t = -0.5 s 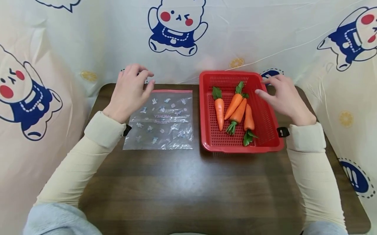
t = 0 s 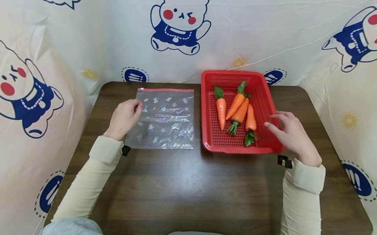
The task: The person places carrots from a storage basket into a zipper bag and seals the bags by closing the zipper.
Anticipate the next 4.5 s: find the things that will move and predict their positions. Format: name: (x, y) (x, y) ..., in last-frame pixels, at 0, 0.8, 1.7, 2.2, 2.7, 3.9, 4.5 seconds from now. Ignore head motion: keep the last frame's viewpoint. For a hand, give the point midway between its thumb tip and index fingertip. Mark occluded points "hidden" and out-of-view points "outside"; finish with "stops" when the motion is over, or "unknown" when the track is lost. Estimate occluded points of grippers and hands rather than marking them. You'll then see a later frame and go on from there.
clear zipper bag with pink seal: (163, 117) (164, 117) (167, 130) stops
left hand: (136, 107) (147, 127) (147, 141) (140, 115) (137, 111) (132, 109) (131, 106)
right hand: (264, 121) (263, 128) stops

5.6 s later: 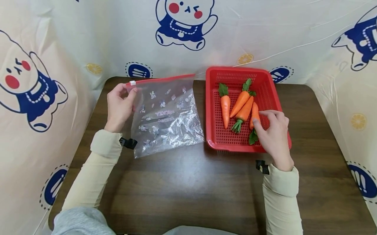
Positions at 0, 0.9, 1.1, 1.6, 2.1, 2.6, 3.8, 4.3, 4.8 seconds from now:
clear zipper bag with pink seal: (166, 116) (167, 99) (176, 110) (188, 125) (190, 129) (190, 138) stops
left hand: (130, 88) (128, 84) (151, 108) (181, 149) (178, 144) (179, 132) stops
right hand: (251, 117) (195, 115) (192, 111) (194, 112) (190, 116) (181, 122) (176, 124) stops

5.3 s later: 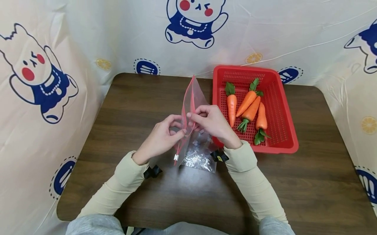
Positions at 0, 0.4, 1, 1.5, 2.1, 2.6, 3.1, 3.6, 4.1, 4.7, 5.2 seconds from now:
clear zipper bag with pink seal: (195, 135) (194, 132) (191, 127) (190, 124) (191, 123) (192, 121) (193, 122) (194, 125) (193, 123) stops
left hand: (179, 125) (177, 118) (170, 116) (166, 121) (161, 123) (162, 122) (166, 124) (169, 121) (172, 116) (175, 112) (173, 112)
right hand: (183, 118) (187, 113) (189, 104) (194, 103) (200, 105) (207, 109) (211, 112) (213, 111) (213, 111) (213, 110) (224, 96)

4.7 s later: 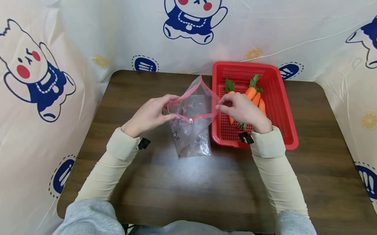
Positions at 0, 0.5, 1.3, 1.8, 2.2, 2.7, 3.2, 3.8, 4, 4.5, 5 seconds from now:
right hand: (213, 107) (224, 93) (231, 85) (228, 89) (226, 92) (226, 95) (226, 97) (226, 96) (225, 97) (223, 98) (223, 93)

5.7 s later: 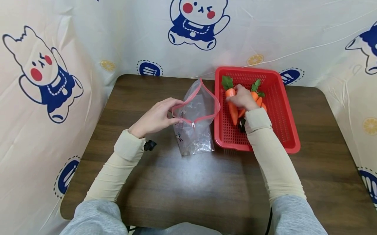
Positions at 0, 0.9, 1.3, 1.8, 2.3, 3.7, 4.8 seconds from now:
orange carrot with green leaves: (232, 103) (235, 95) (238, 91) (238, 87) (236, 81) (227, 75) (211, 85)
right hand: (226, 94) (231, 83) (235, 79) (236, 76) (237, 71) (228, 66) (209, 77)

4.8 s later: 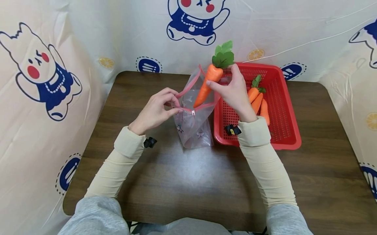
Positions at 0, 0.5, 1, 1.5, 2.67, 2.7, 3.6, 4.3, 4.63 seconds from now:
clear zipper bag with pink seal: (194, 114) (194, 113) (194, 112) (194, 107) (197, 97) (197, 96) (192, 106) (190, 109) (190, 109)
orange carrot with green leaves: (210, 81) (206, 84) (192, 107) (183, 105) (200, 110) (200, 110) (189, 116) (186, 116) (185, 116)
left hand: (174, 110) (174, 109) (173, 108) (171, 102) (167, 96) (166, 96) (168, 100) (168, 96) (169, 97)
right hand: (208, 73) (207, 77) (201, 83) (208, 90) (222, 64) (223, 64) (213, 79) (211, 85) (211, 86)

